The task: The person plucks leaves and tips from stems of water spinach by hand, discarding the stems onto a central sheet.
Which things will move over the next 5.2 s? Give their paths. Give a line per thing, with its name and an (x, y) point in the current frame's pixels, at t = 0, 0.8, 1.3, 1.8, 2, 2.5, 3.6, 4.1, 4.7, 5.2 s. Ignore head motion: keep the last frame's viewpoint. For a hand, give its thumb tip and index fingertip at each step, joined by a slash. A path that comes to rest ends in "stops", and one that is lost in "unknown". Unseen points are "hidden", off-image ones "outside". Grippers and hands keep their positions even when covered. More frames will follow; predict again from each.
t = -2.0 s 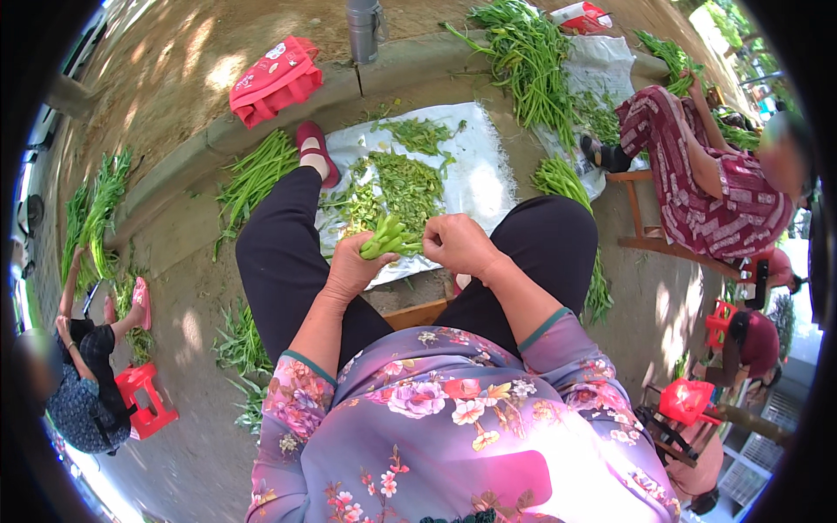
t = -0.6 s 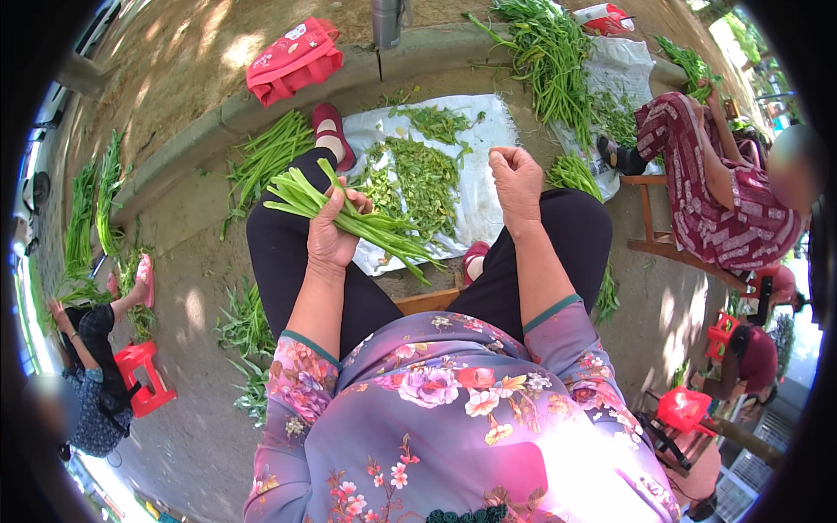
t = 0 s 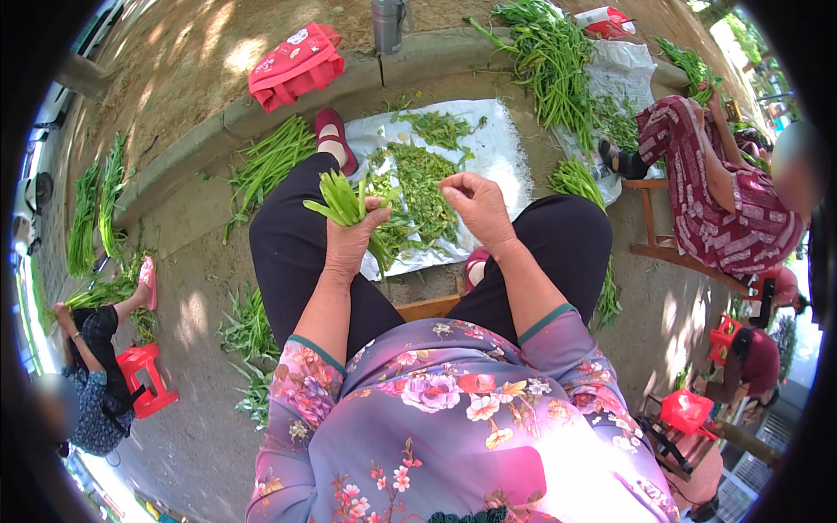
bunch of trimmed water spinach stems: (356, 214) (377, 214) (398, 220) (407, 231) (365, 217) (404, 212) (268, 179) (150, 300) (323, 307) (339, 299)
left hand: (386, 212)/(377, 202) (401, 222)/(397, 212) (407, 238)/(401, 229) (414, 249)/(406, 240) (383, 209)/(387, 210) (423, 212)/(425, 211) (166, 211)/(178, 205) (121, 293)/(129, 295) (314, 309)/(305, 309) (338, 303)/(331, 300)
right hand: (445, 192)/(442, 189) (427, 217)/(431, 216) (432, 225)/(439, 225) (476, 244)/(482, 241) (496, 222)/(501, 223) (449, 234)/(448, 192) (486, 210)/(482, 200) (493, 185)/(488, 183) (523, 156)/(518, 151) (523, 156)/(520, 151)

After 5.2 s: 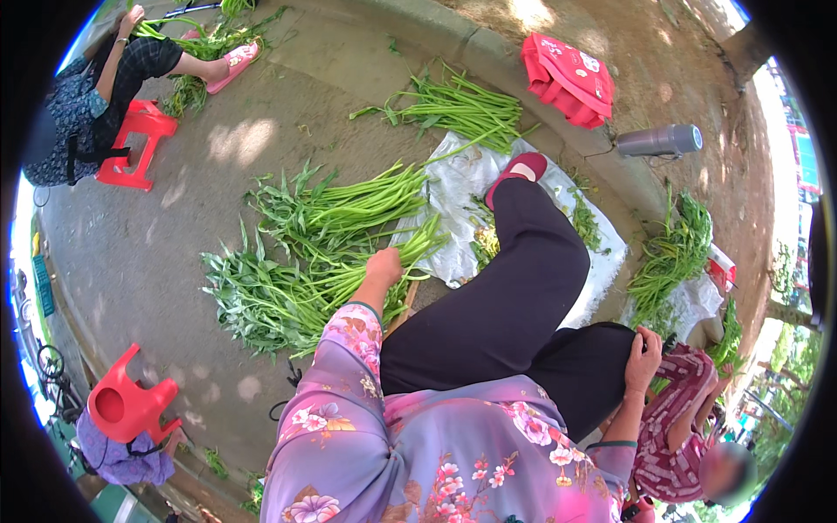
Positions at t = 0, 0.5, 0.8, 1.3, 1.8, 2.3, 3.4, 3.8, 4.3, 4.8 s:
handful of leafy water spinach: (311, 288) (311, 288) (324, 283) (315, 278) (332, 274) (306, 253) (343, 208) stops
left hand: (401, 270)/(395, 260) (387, 266)/(379, 258) (387, 264)/(382, 257) (363, 260)/(355, 252) (378, 256)/(373, 248) (336, 242)/(335, 237) (375, 206)/(370, 194) (381, 210)/(375, 189) (413, 285)/(391, 242) (410, 287)/(403, 237)
right hand: (641, 335)/(641, 329) (613, 308)/(611, 300) (611, 319)/(612, 309) (620, 320)/(617, 317) (620, 319)/(616, 316) (619, 319)/(616, 315) (617, 335)/(616, 331) (619, 332)/(618, 328) (618, 329)/(615, 326) (618, 362)/(614, 362)

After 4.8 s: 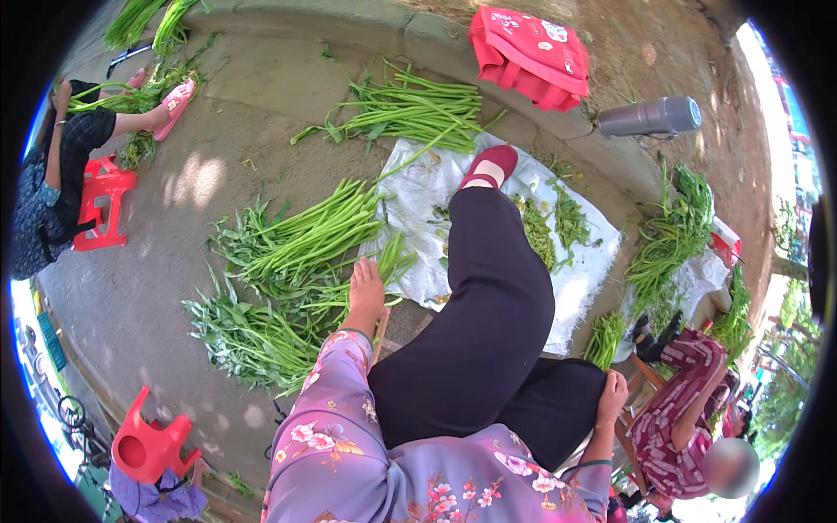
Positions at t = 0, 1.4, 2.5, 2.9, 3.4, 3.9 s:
bunch of trimmed water spinach stems: (368, 288) (366, 305) (318, 170) (565, 258) (548, 292) (538, 295)
left hand: (386, 310)/(369, 260) (377, 304)/(377, 293) (305, 168)/(295, 125) (589, 264)/(601, 231) (576, 330)/(578, 307) (579, 314)/(579, 291)
right hand: (614, 372)/(610, 371) (611, 357)/(606, 358) (597, 344)/(601, 335) (606, 351)/(606, 344) (608, 330)/(601, 320) outside

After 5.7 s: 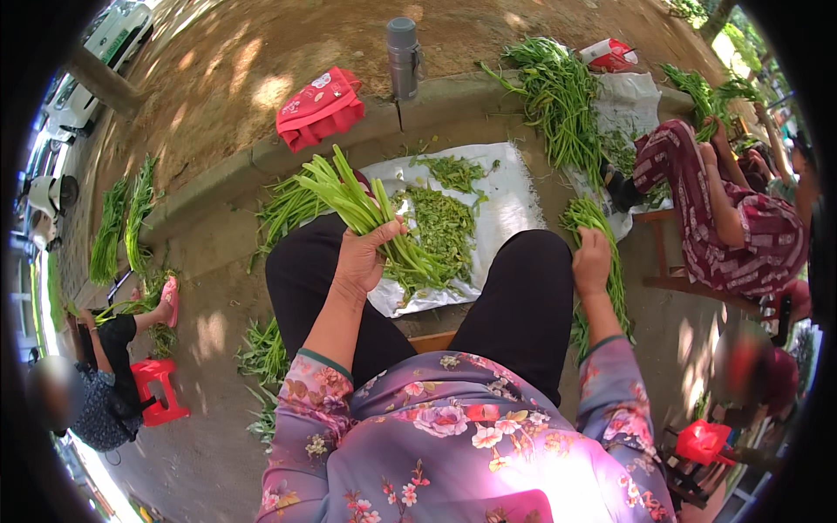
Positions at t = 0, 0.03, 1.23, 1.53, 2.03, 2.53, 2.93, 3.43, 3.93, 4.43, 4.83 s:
bunch of trimmed water spinach stems: (374, 225) (377, 224) (365, 240) (366, 236) (372, 233) (359, 241) (354, 242) (379, 237) (386, 241) (370, 235) (386, 236)
small bunch of water spinach stems: hidden hidden (481, 236) (464, 215) (413, 220) (455, 221) (492, 218) (401, 209) (429, 215) (447, 217) (466, 215)
left hand: (395, 222)/(390, 209) (394, 223)/(390, 210) (357, 221)/(353, 212) (373, 223)/(369, 213) (388, 228)/(382, 215) (353, 221)/(350, 217) (357, 221)/(349, 215) (401, 227)/(387, 214) (394, 227)/(398, 221) (387, 228)/(384, 221) (412, 244)/(411, 237)
right hand: (580, 236)/(575, 223) (578, 245)/(574, 230) (502, 180)/(491, 186) (451, 181)/(439, 181) (387, 208)/(382, 211) (455, 184)/(445, 186) (512, 168)/(500, 166) (378, 218)/(384, 208) (401, 210)/(408, 211) (437, 187)/(437, 197) (458, 176)/(458, 184)

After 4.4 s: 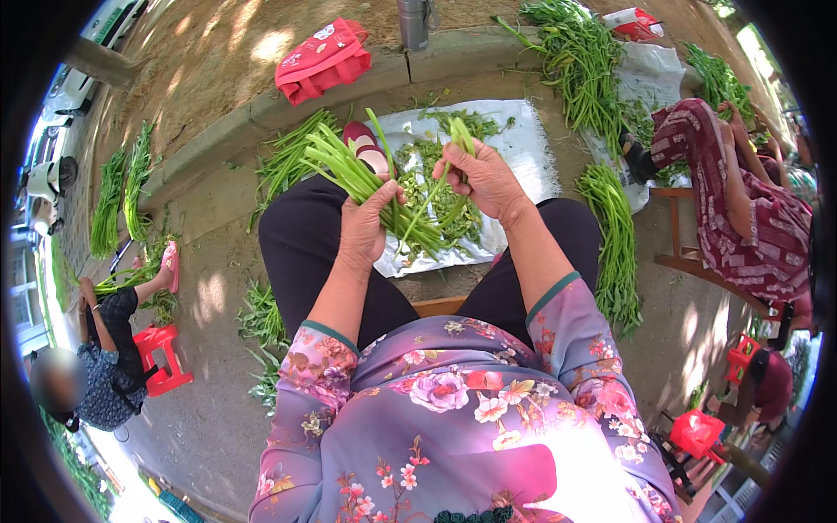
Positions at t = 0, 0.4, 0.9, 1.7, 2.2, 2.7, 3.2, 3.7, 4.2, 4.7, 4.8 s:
bunch of trimmed water spinach stems: (374, 194) (393, 195) (409, 202) (369, 181) (315, 178) (393, 185) (425, 189) (400, 180) (423, 143) (404, 152) (397, 146)
small bunch of water spinach stems: (460, 177) (481, 175) (461, 180) (519, 172) (553, 173) (508, 191) (487, 188) (502, 165) (471, 141) (488, 139) (495, 138)
left hand: (393, 185)/(390, 178) (420, 204)/(420, 196) (431, 208)/(430, 202) (326, 164)/(333, 163) (281, 163)/(288, 159) (422, 185)/(410, 174) (453, 203)/(442, 192) (425, 174)/(421, 171) (442, 150)/(444, 132) (427, 148)/(423, 143) (419, 146)/(416, 139)
right hand: (451, 143)/(450, 154) (474, 132)/(474, 141) (454, 153)/(439, 164) (552, 146)/(537, 151) (607, 155)/(592, 150) (501, 158)/(486, 160) (475, 164)/(455, 166) (503, 130)/(492, 138) (443, 131)/(441, 132) (480, 112)/(479, 117) (502, 103)/(496, 108)

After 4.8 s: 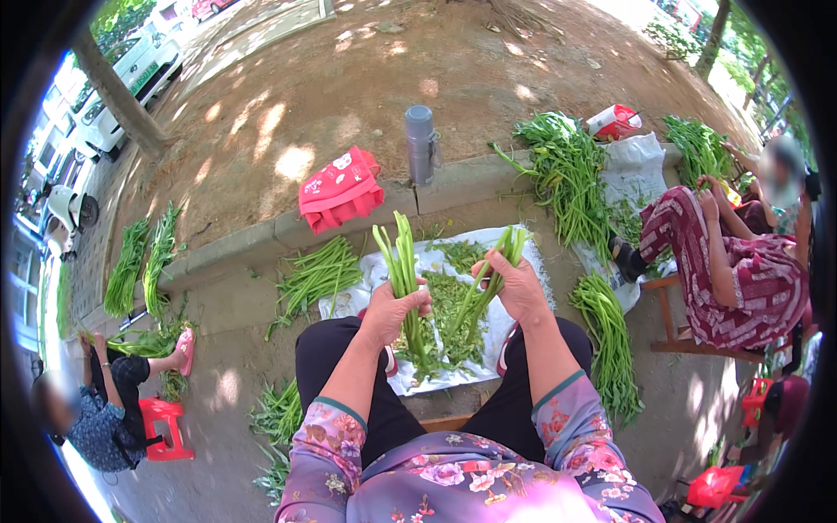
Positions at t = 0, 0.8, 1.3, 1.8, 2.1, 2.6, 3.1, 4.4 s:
bunch of trimmed water spinach stems: (407, 290) (429, 300) (424, 301) (424, 300) (432, 295) (432, 299) (414, 302) (426, 300)
small bunch of water spinach stems: (488, 282) (493, 289) (477, 291) (480, 294) (462, 292) (468, 295) stops
left hand: (425, 291)/(423, 283) (447, 298)/(448, 289) (441, 296)/(442, 290) (444, 299)/(437, 285) (454, 306)/(445, 288) (451, 299)/(447, 294) (428, 288)/(423, 289) (446, 296)/(442, 292)
right hand: (493, 252)/(488, 256) (479, 260)/(474, 261) (474, 262)/(470, 265) (457, 278)/(459, 279) (441, 284)/(444, 275) (452, 282)/(450, 278) stops

